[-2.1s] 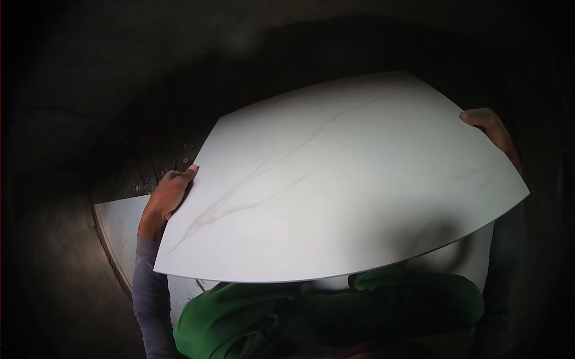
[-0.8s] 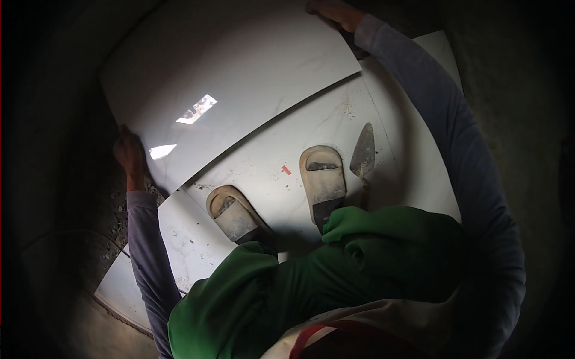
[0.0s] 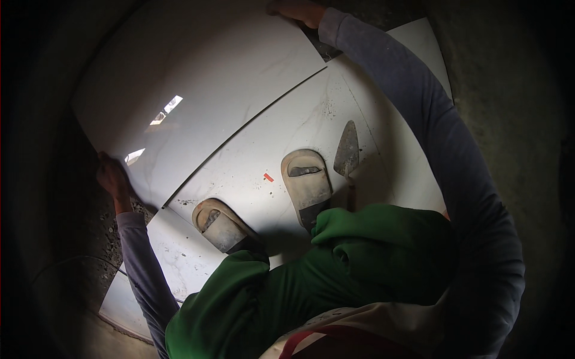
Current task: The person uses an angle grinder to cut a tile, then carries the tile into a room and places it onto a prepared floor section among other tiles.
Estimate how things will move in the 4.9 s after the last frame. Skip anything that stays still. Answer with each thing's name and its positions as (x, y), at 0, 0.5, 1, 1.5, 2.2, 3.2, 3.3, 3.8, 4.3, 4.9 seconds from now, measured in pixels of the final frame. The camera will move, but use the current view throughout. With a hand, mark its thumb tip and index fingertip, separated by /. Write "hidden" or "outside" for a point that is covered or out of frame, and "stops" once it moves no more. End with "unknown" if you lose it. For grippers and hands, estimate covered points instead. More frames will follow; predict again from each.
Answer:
white marble-patterned tile: (184, 76) (193, 96) (198, 87) (195, 81) (194, 83) (181, 71) (180, 70) (182, 72) (194, 73) (196, 71)
left hand: (103, 153)/(115, 166) (112, 147)/(120, 153) (112, 139)/(127, 149) (113, 146)/(121, 146) (117, 141)/(121, 146) (112, 146)/(125, 149) (113, 146)/(127, 150) (112, 148)/(120, 149) stops
right hand: (266, 7)/(274, 14) (277, 10)/(270, 8) outside outside/(283, 6) outside/(284, 2) (279, 4)/(288, 12) (279, 4)/(289, 11) (275, 2)/(285, 5) outside outside/(290, 9)

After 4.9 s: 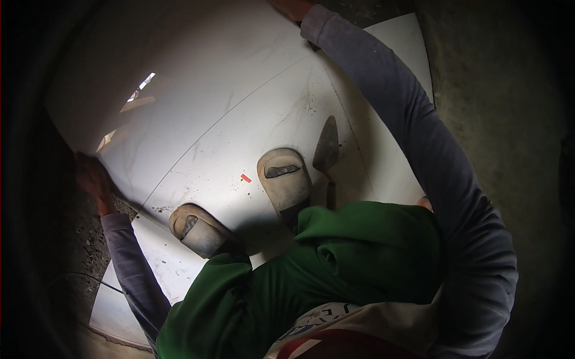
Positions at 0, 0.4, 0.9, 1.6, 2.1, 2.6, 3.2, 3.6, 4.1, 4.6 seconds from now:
white marble-patterned tile: (166, 65) (155, 58) (155, 58) (151, 62) (163, 81) (163, 74) (172, 79) (170, 79) (169, 75) (165, 58)
left hand: (82, 156)/(91, 157) (82, 156)/(93, 158) (79, 154)/(97, 159) (77, 156)/(98, 165) (77, 155)/(94, 159) (81, 155)/(85, 154) (83, 145)/(94, 150) (80, 149)/(93, 153) (92, 148)/(92, 152) (82, 156)/(93, 160)
right hand: outside outside outside outside/(271, 2) outside outside outside outside outside outside

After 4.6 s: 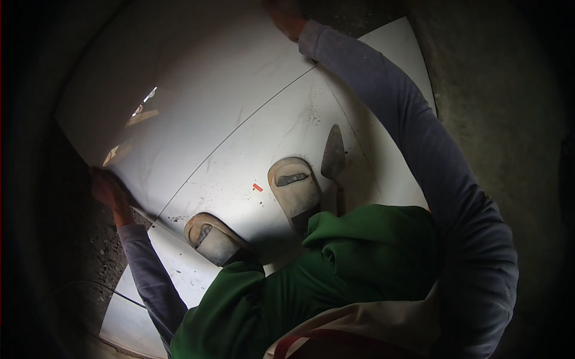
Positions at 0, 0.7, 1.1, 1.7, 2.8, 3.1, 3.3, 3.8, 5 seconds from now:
white marble-patterned tile: (175, 76) (161, 91) (141, 134) (118, 199) (107, 203) (103, 199) (100, 200) (107, 208) (70, 231)
left hand: (97, 169)/(107, 173) (98, 179)/(116, 189) (93, 220)/(109, 227) (89, 262)/(103, 267) (86, 273)/(98, 276) (88, 278)/(99, 282) (86, 274)/(95, 275) (92, 264)/(105, 261) (65, 277)/(75, 274)
right hand: outside/(271, 6) (263, 15)/(266, 19) (230, 47)/(237, 59) (170, 134)/(186, 138) (147, 101)/(163, 97) (133, 63)/(148, 57) (151, 42)/(157, 35) (166, 59)/(173, 68) (90, 167)/(104, 175)

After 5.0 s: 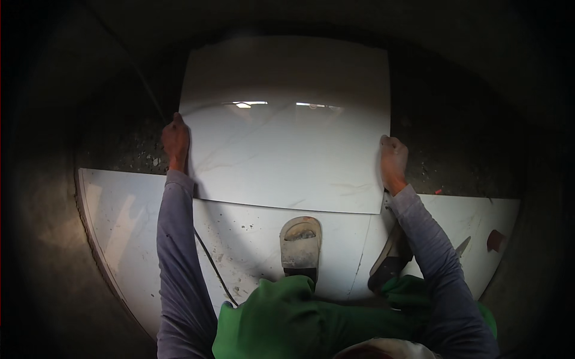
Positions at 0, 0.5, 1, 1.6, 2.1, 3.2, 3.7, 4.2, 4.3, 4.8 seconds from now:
white marble-patterned tile: (286, 118) (285, 122) (288, 137) (292, 143) (279, 133) (286, 134) (280, 135) (279, 132) stops
left hand: (179, 113)/(183, 128) (183, 106)/(186, 120) (177, 97)/(178, 115) (181, 99)/(185, 112) (172, 106)/(170, 107) (177, 103)/(182, 112) (181, 106)/(179, 105) (177, 113)/(180, 118) (175, 120)/(181, 124) (178, 125)/(178, 136)
right hand: (386, 137)/(383, 151) (386, 121)/(383, 128) (382, 116)/(385, 115) (392, 117)/(389, 116) (379, 114)/(383, 129) (383, 121)/(383, 122) (378, 116)/(382, 130) (374, 127)/(374, 128) (373, 131)/(372, 135) (369, 141)/(368, 152)

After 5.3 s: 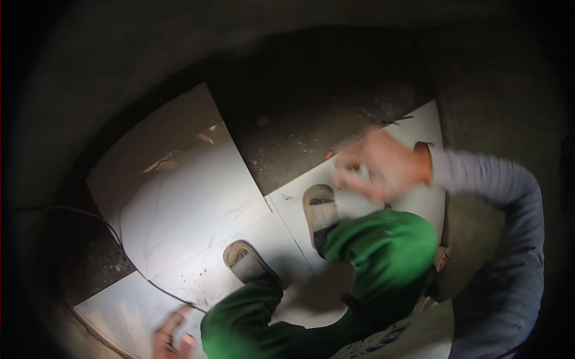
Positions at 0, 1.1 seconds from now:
left hand: (194, 337)/(190, 311) outside
right hand: (343, 182)/(351, 174) outside

